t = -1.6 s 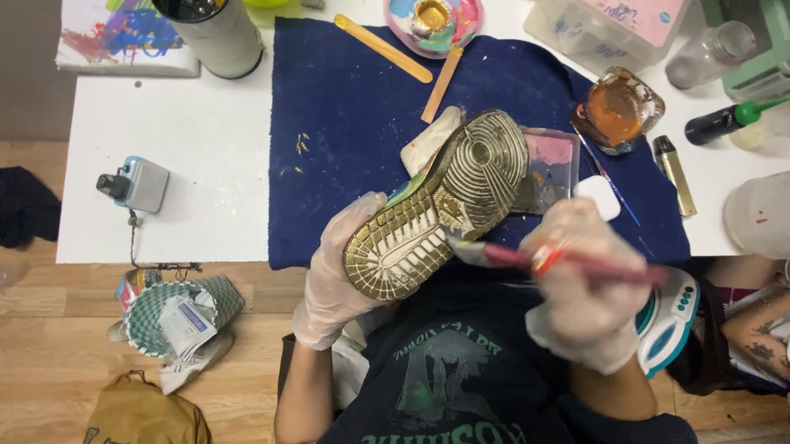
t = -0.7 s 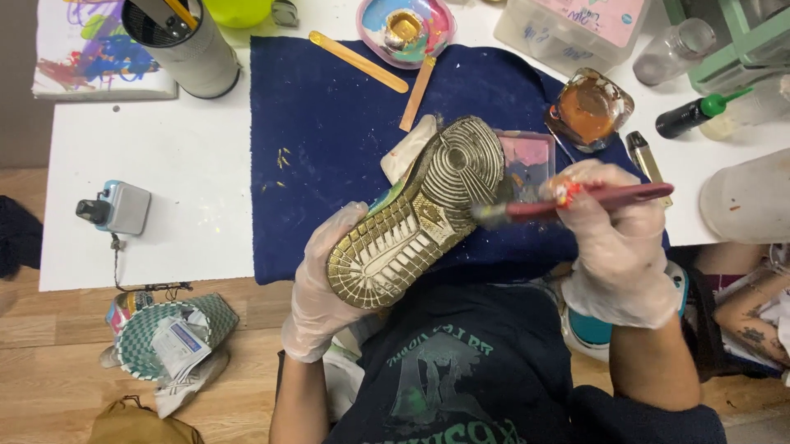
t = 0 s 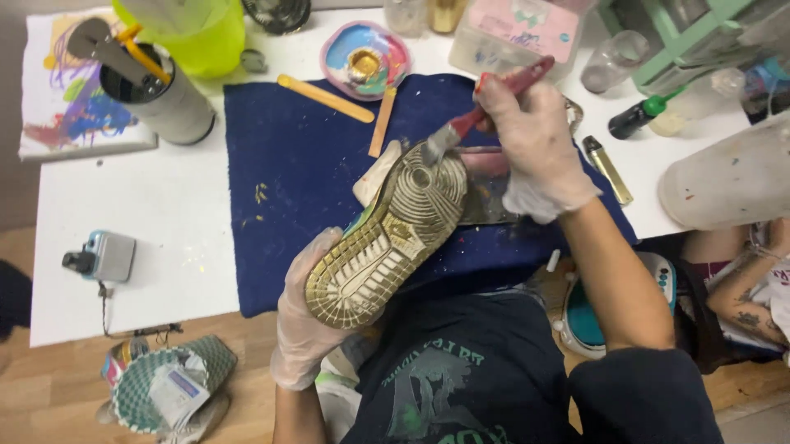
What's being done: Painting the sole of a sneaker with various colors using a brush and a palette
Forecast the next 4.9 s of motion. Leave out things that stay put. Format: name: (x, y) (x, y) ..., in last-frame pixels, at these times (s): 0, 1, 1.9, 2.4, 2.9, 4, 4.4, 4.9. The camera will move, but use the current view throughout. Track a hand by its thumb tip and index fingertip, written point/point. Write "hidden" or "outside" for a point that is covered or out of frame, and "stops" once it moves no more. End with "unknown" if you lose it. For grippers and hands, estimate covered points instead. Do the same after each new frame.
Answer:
sneaker with gold sole: (388, 234) (379, 222) stops
red-handled flat paintbrush: (485, 111) (534, 179) (520, 166) (504, 171) (517, 165) (513, 110) (492, 103) (508, 108)
left hand: (382, 311)/(324, 246) (383, 292)/(310, 233) stops
right hand: (487, 80)/(482, 98) (541, 150)/(543, 161) (518, 141)/(513, 157) (506, 153)/(503, 166) (510, 143)/(511, 159) (496, 84)/(507, 100) (464, 80)/(480, 94) (483, 96)/(493, 103)

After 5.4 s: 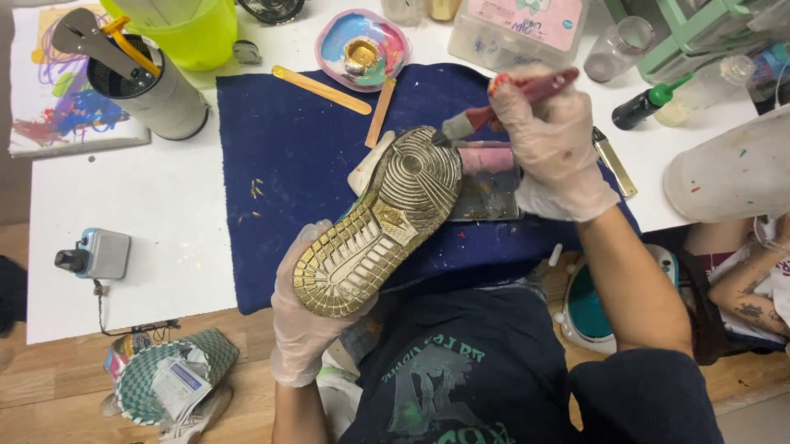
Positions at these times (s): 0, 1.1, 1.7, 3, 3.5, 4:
red-handled flat paintbrush: (504, 107) (487, 152) (563, 191) (515, 207) stops
right hand: (494, 90)/(491, 102) (467, 133)/(467, 144) (559, 175)/(574, 174) (634, 202)/(648, 207) outside unknown

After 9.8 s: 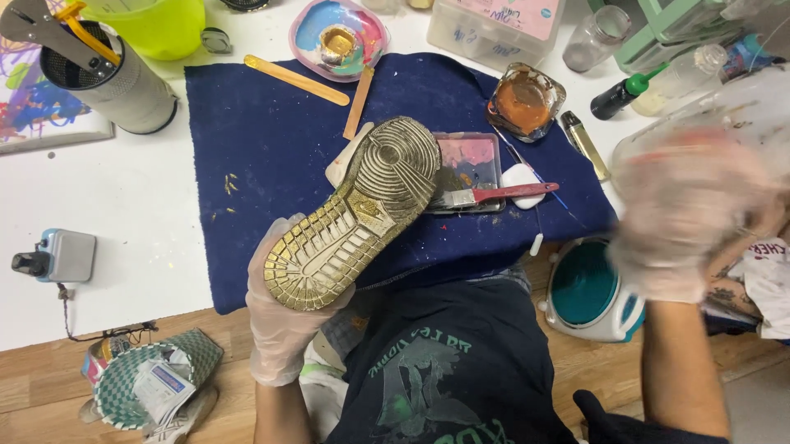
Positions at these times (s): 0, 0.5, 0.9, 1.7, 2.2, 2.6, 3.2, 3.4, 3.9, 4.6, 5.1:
red-handled flat paintbrush: (494, 194) (493, 196) (529, 163) (491, 171) (495, 149) (485, 155) (502, 155) (500, 159) (491, 163) (493, 164) (502, 168)
right hand: (550, 189)/(556, 161) (520, 200)/(517, 180) (539, 173)/(544, 152) (491, 156)/(490, 158) (496, 136)/(500, 134) (477, 132)/(478, 140) (503, 115)/(508, 127) (505, 123)/(515, 137) (493, 130)/(507, 150) (500, 129)/(507, 144) (506, 128)/(512, 145)

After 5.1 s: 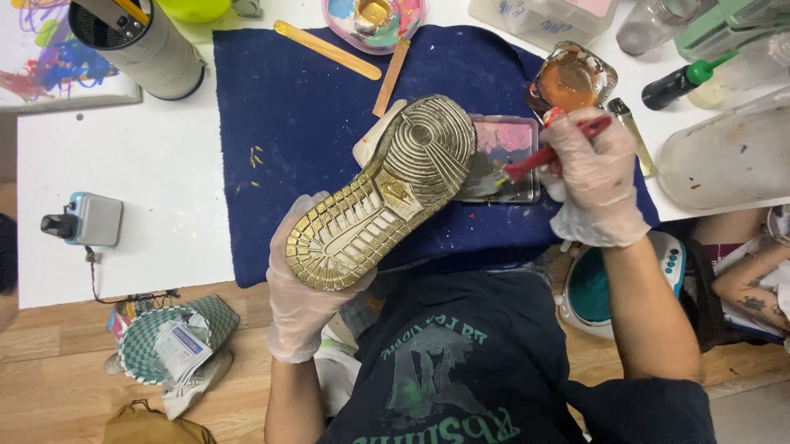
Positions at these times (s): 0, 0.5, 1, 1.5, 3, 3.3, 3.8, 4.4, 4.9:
red-handled flat paintbrush: (541, 158) (533, 153) (571, 137) (488, 161) (469, 121) (468, 109) (475, 94) (488, 113) (442, 195)
right hand: (550, 115)/(554, 134) (535, 114)/(545, 129) (642, 89)/(600, 115) (473, 154)/(483, 132) (430, 131)/(440, 144) (430, 117)/(442, 141) (443, 75)/(456, 84) (469, 90)/(472, 85) (412, 185)/(409, 199)

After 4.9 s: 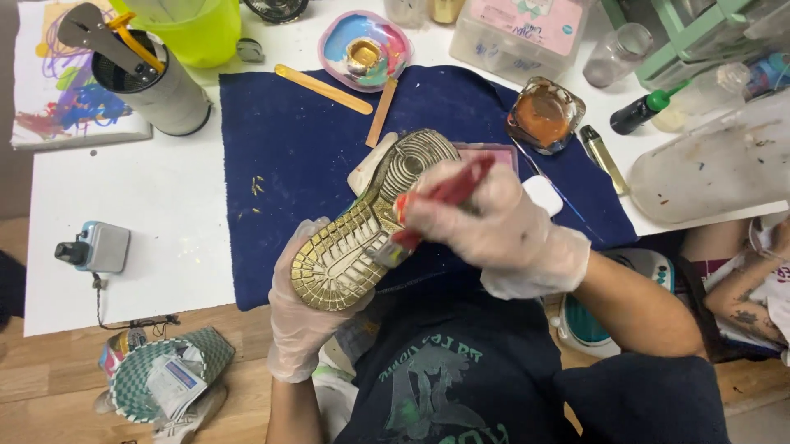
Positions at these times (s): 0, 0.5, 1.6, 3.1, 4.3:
red-handled flat paintbrush: (432, 210) (433, 224) (467, 193) (473, 228) (456, 194)
right hand: (404, 201)/(402, 214) (401, 229)/(409, 226) (451, 190)/(458, 176) (466, 245)/(443, 230) (422, 196)/(424, 202)

